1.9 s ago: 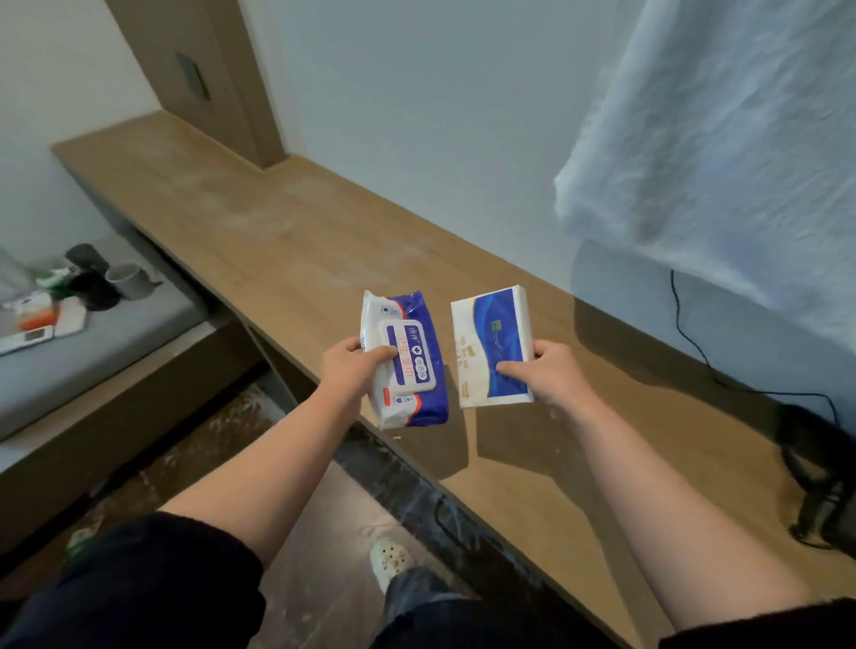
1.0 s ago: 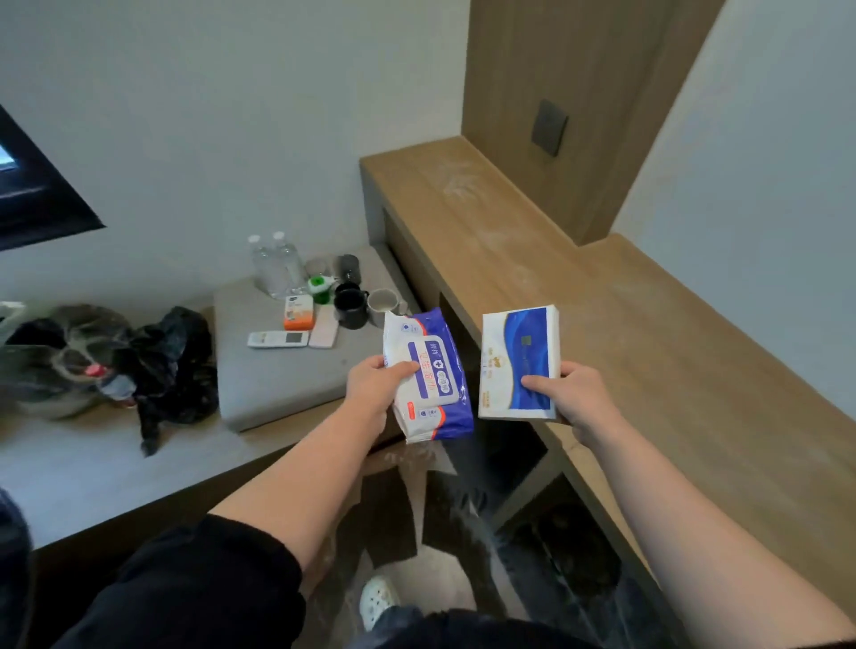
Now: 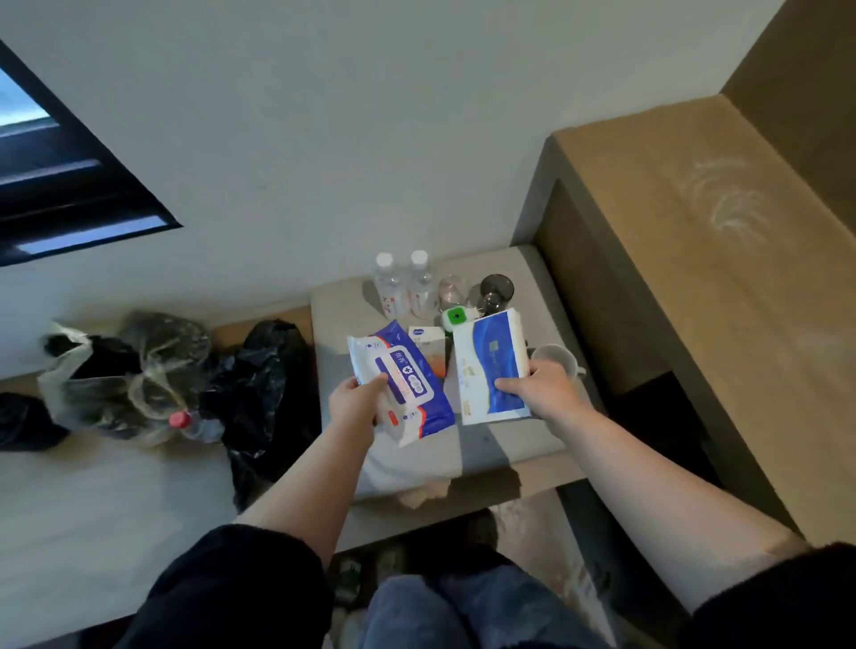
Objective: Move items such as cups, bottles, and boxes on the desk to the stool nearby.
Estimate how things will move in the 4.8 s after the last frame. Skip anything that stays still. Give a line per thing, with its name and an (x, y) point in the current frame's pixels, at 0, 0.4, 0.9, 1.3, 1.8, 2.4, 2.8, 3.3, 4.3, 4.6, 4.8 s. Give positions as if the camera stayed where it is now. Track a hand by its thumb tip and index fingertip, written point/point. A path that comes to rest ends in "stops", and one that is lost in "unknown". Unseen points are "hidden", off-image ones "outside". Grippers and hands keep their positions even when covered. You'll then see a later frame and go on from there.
purple and white wet wipes pack: (401, 383) (345, 366) (359, 350) (362, 342) (353, 327) (353, 327) (353, 327) hidden hidden hidden hidden
blue and white tissue pack: (491, 367) (419, 358) (390, 346) (389, 346) (400, 359) (400, 359) (400, 359) (400, 359) hidden hidden hidden
left hand: (387, 379)/(380, 378) (323, 361)/(321, 357) (333, 342)/(334, 335) (352, 347)/(340, 321) (384, 285)/(384, 236) (532, 227)/(548, 84) outside unknown
right hand: (491, 381)/(502, 375) (419, 369)/(431, 370) (404, 351)/(419, 343) (400, 359)/(419, 342) (402, 294)/(433, 257) (601, 235)/(715, 160) outside unknown

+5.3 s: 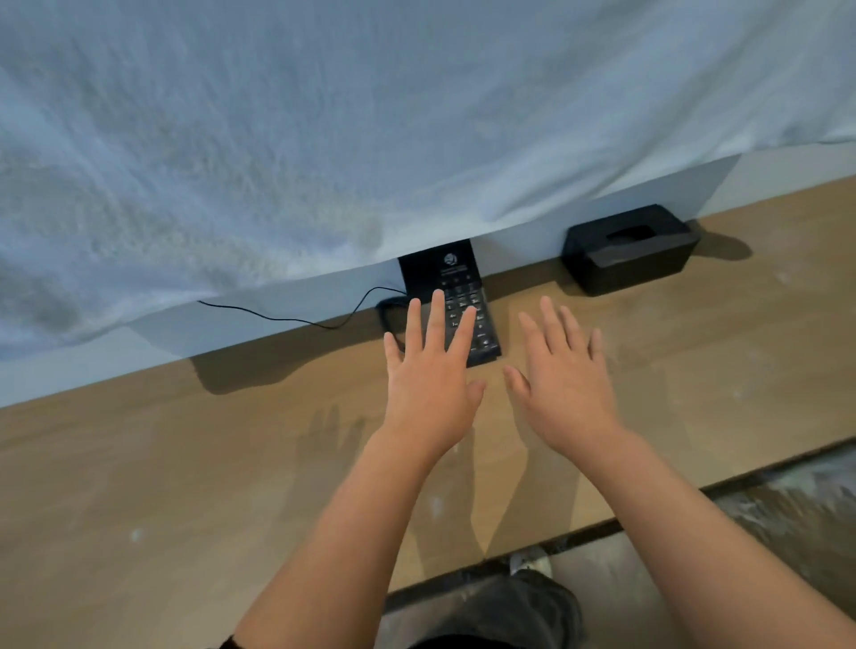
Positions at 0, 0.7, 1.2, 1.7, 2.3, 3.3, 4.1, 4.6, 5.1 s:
black tissue box: (630, 249) (630, 249) (631, 245) (639, 240) (642, 259) (448, 447) outside outside outside
left hand: (485, 369)/(466, 299) (612, 300)/(576, 267) (602, 257)/(578, 272) (616, 244)/(592, 260) (626, 274)/(618, 285) (382, 513)/(359, 514) outside outside outside
right hand: (505, 359)/(525, 305) (636, 295)/(646, 265) (692, 234)/(692, 236) (695, 228)/(686, 236) (685, 240)/(676, 258) (505, 396)/(505, 396) (12, 551)/(60, 536) outside outside

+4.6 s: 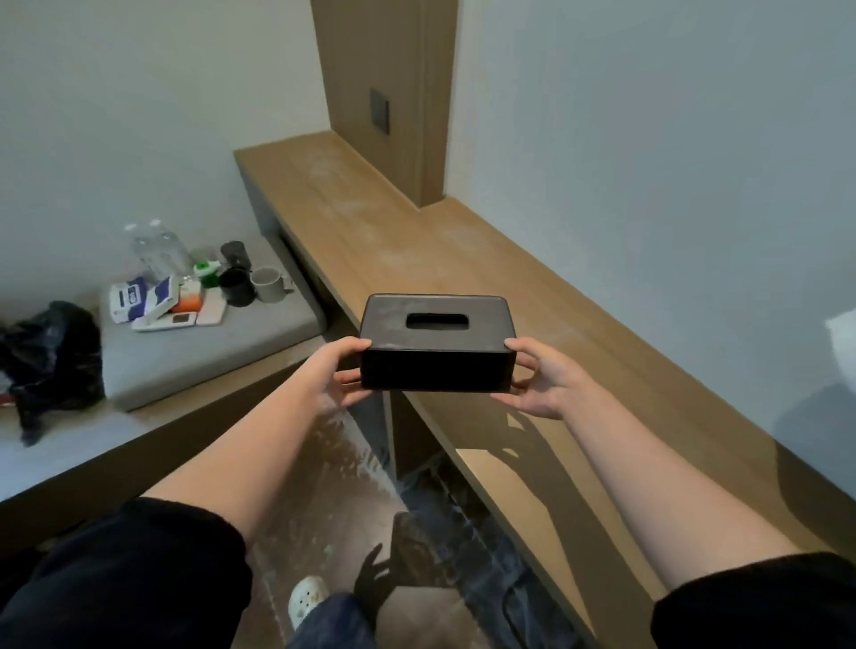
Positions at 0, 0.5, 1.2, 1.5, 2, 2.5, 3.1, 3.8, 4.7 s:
black tissue box: (437, 343) (276, 246) (212, 221) (177, 256) (142, 326) (153, 338) (148, 332) (158, 332) (158, 332)
left hand: (373, 350)/(367, 351) (224, 252)/(228, 256) (174, 238)/(177, 246) (137, 276)/(140, 279) (96, 349)/(109, 343) (115, 352)/(123, 348) (120, 332)/(115, 324) (125, 193)/(133, 166) (270, 210)/(285, 154)
right hand: (495, 349)/(496, 355) (321, 250)/(340, 265) (250, 218)/(252, 222) (212, 256)/(222, 259) (171, 330)/(175, 321) (178, 345)/(186, 336) (171, 332)/(189, 333) (141, 190)/(159, 168) (290, 203)/(337, 177)

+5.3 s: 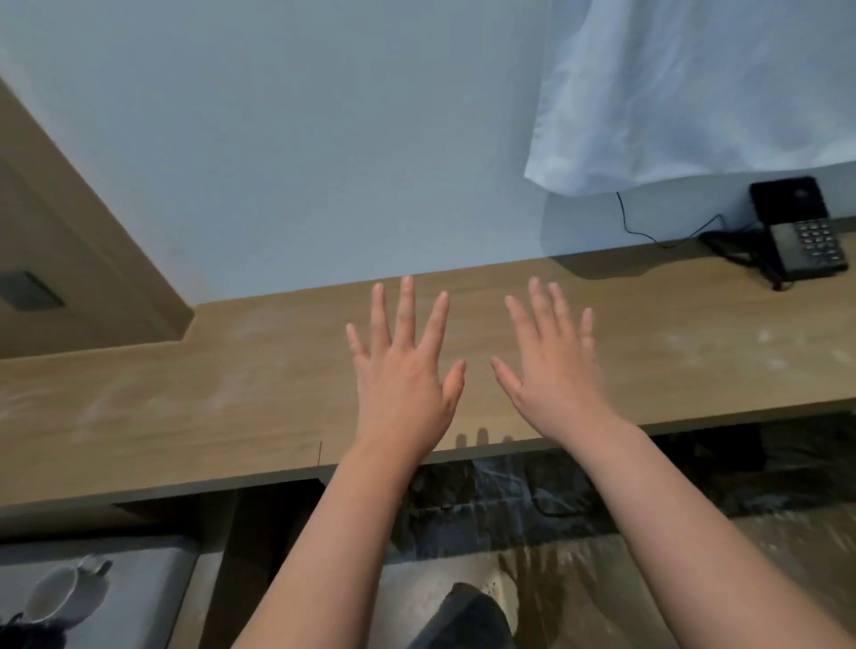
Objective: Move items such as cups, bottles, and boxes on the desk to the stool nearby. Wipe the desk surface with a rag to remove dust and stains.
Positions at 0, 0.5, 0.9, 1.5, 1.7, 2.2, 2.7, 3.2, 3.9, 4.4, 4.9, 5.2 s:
left hand: (463, 352)/(441, 283) (597, 271)/(589, 219) (741, 254)/(734, 204) outside outside outside outside outside outside outside outside outside
right hand: (489, 349)/(513, 283) (619, 268)/(636, 214) (750, 260)/(769, 208) outside outside outside outside outside outside outside outside outside

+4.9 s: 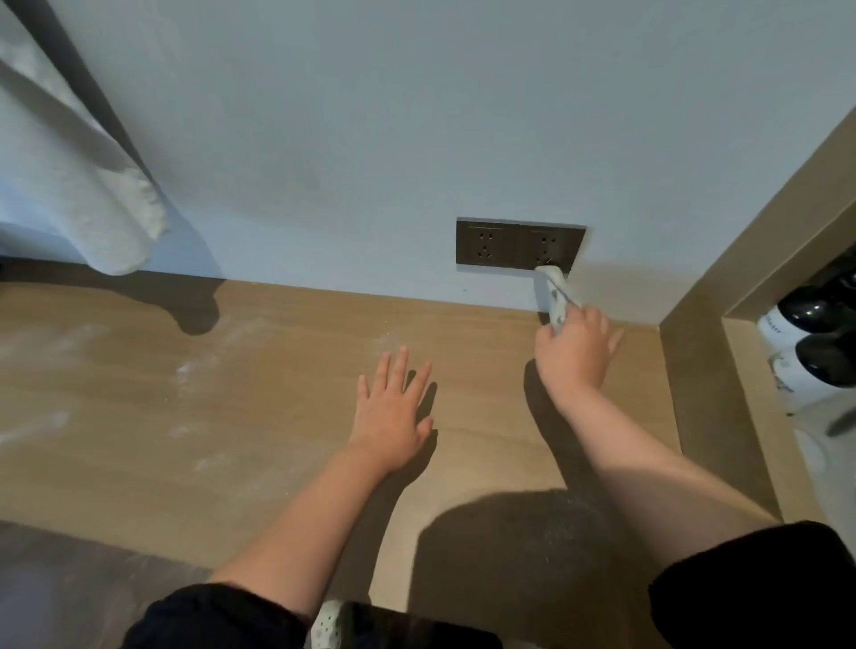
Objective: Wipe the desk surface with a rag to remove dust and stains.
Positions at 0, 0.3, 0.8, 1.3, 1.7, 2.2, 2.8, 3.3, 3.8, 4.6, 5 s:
polka-dot rag: (556, 294) (459, 321) (313, 425) (241, 474) (255, 477) (256, 499) (248, 475) (293, 450) (423, 466) (538, 481) (588, 489)
left hand: (430, 411)/(425, 354) (414, 357)/(385, 294) (248, 410)/(225, 417) (143, 460)/(119, 470) (163, 499)/(181, 487) (152, 508)/(169, 517) (176, 523)/(166, 515) (239, 501)/(227, 500) (337, 520)/(335, 469) (402, 553)/(409, 486) (402, 549)/(410, 486)
right hand: (554, 325)/(566, 309) (486, 303)/(463, 294) (288, 420)/(265, 408) (176, 485)/(196, 483) (198, 495)/(204, 496) (235, 512)/(196, 514) (215, 485)/(217, 487) (253, 462)/(253, 473) (394, 489)/(398, 478) (539, 525)/(546, 496) (596, 540)/(606, 515)

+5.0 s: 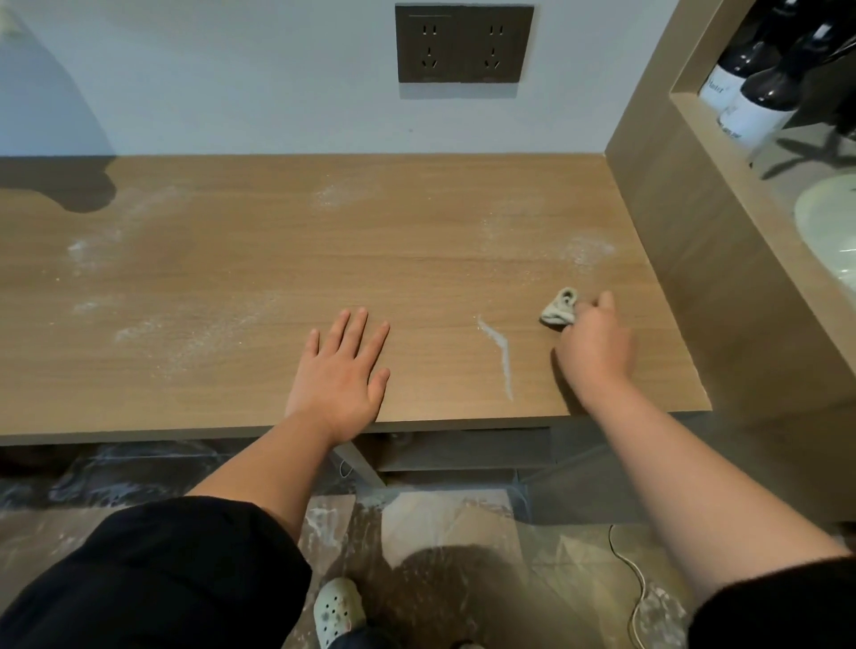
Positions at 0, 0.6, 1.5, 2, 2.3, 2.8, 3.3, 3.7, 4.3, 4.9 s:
polka-dot rag: (560, 309) (591, 249) (559, 232) (471, 333) (493, 274) (474, 365) (491, 348) (464, 424) (454, 424) (457, 400)
left hand: (387, 362)/(385, 314) (397, 344)/(387, 303) (394, 345)/(387, 303) stops
right hand: (580, 324)/(585, 305) (605, 273)/(608, 259) (578, 254)/(572, 245) (490, 334)/(472, 327) (518, 279)/(507, 291) (471, 347)/(469, 360) (514, 359)/(501, 333) (478, 409)/(456, 424) (452, 412)/(435, 410) (456, 387)/(455, 401)

